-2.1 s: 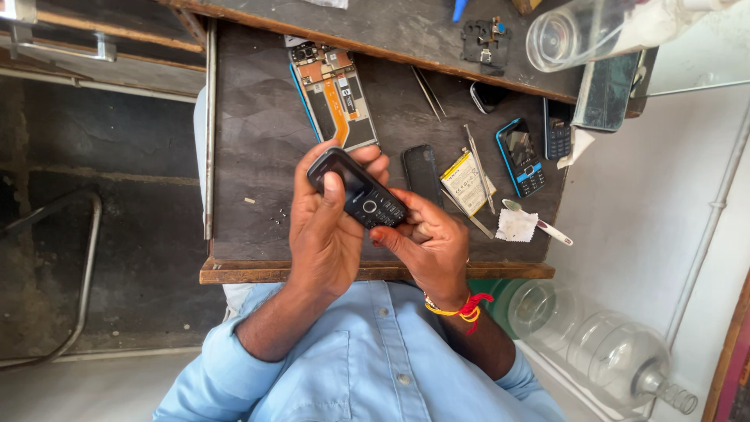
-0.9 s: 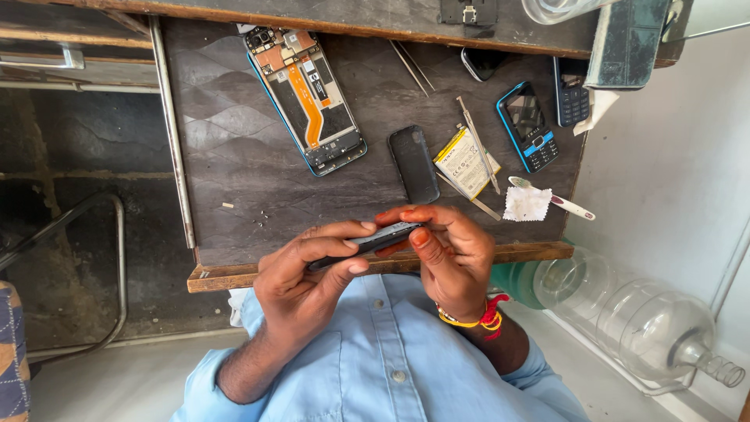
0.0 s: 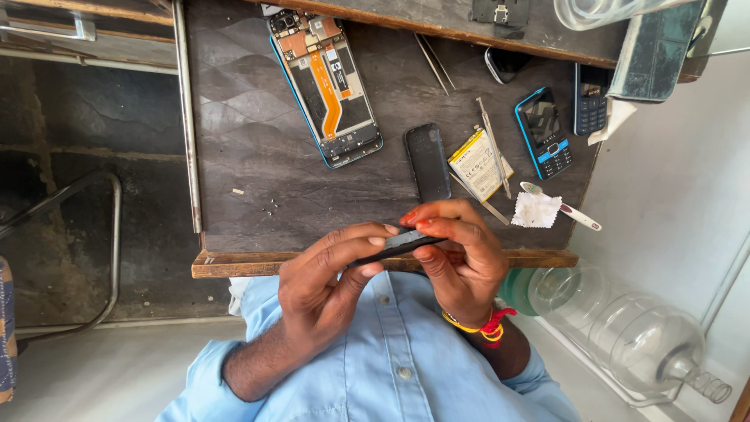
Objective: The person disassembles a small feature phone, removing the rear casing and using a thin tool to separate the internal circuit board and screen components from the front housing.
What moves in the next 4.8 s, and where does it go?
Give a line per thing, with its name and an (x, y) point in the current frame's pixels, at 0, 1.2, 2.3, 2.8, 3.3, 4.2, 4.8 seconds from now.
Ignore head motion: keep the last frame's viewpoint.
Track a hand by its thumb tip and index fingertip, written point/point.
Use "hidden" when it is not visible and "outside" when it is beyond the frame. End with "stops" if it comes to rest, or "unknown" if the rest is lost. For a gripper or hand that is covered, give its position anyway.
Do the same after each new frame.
left hand: (383, 270)/(380, 242) (391, 277)/(390, 236) (386, 259)/(367, 224) (390, 247)/(374, 225) (388, 270)/(381, 238) (395, 268)/(382, 246) (380, 271)/(368, 250)
right hand: (417, 254)/(425, 225) (400, 268)/(410, 239) (409, 239)/(408, 218) (407, 247)/(410, 224) (396, 264)/(416, 231) (396, 267)/(412, 245) (429, 270)/(422, 245)

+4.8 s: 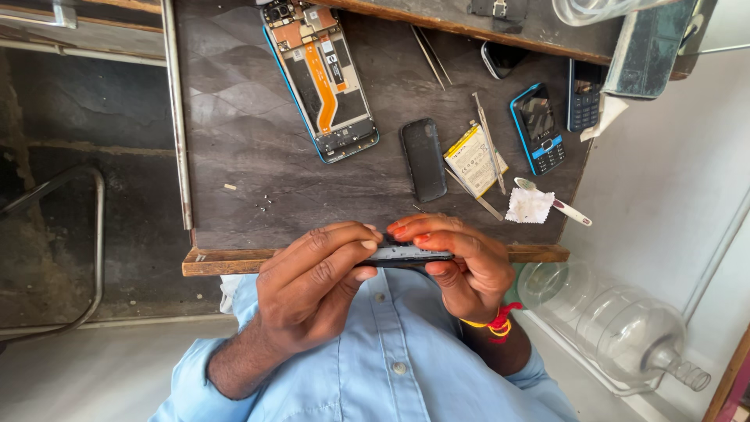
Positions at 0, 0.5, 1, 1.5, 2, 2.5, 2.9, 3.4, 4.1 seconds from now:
small black keypad phone: (396, 254) (385, 244) (386, 239) (389, 268) (369, 266) (378, 257) (379, 250) (388, 252) (364, 245)
left hand: (381, 267)/(370, 245) (356, 252)/(352, 229) (371, 250)/(370, 218) (380, 269)/(392, 241) (350, 253)/(360, 232) (382, 256)/(375, 240) (379, 247)/(375, 236) (391, 264)/(384, 239) (342, 252)/(349, 236)
right hand: (431, 265)/(423, 239) (434, 263)/(415, 222) (416, 239)/(413, 216) (395, 265)/(397, 247) (390, 257)/(386, 236) (384, 255)/(391, 239) (383, 246)/(389, 235) (399, 260)/(402, 236) (378, 257)/(387, 228)

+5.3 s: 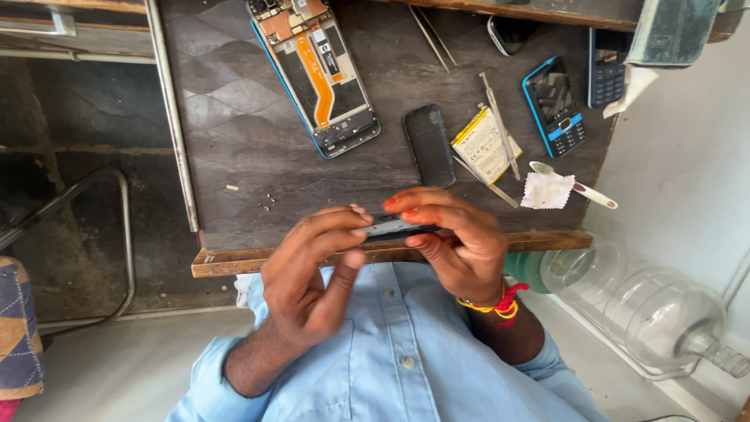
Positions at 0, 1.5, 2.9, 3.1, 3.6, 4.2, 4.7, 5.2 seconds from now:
small black keypad phone: (384, 229) (381, 230) (403, 236) (406, 238) (408, 225) (407, 219) (401, 212) (407, 217)
left hand: (366, 250)/(359, 235) (369, 239)/(362, 218) (400, 249)/(387, 228) (399, 250)/(388, 231) (396, 243)/(393, 219) (388, 244)/(400, 218) (384, 235)/(387, 213) (404, 245)/(400, 222)
right hand: (408, 238)/(410, 211) (394, 244)/(397, 212) (405, 240)/(416, 215) (405, 242)/(416, 219) (397, 241)/(414, 212) (396, 243)/(412, 219) (396, 244)/(412, 214) (409, 248)/(419, 226)

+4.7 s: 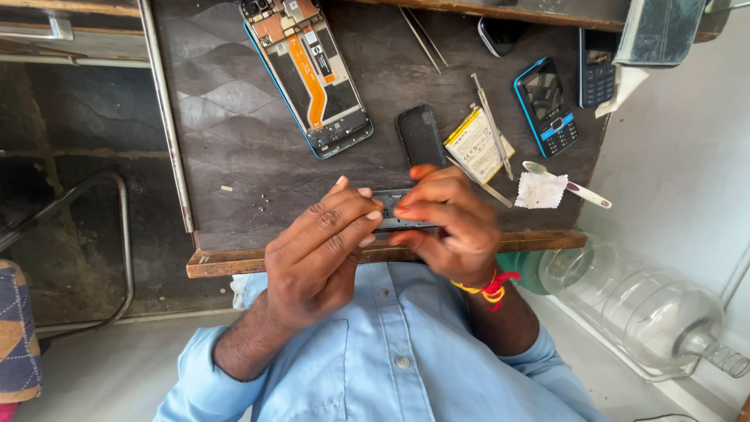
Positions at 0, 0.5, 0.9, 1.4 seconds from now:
left hand: (375, 233)/(376, 211) (394, 242)/(390, 220) (392, 251)/(383, 219) (390, 253)/(375, 215)
right hand: (387, 242)/(402, 212) (399, 246)/(409, 224) (400, 254)/(409, 225) (387, 249)/(389, 220)

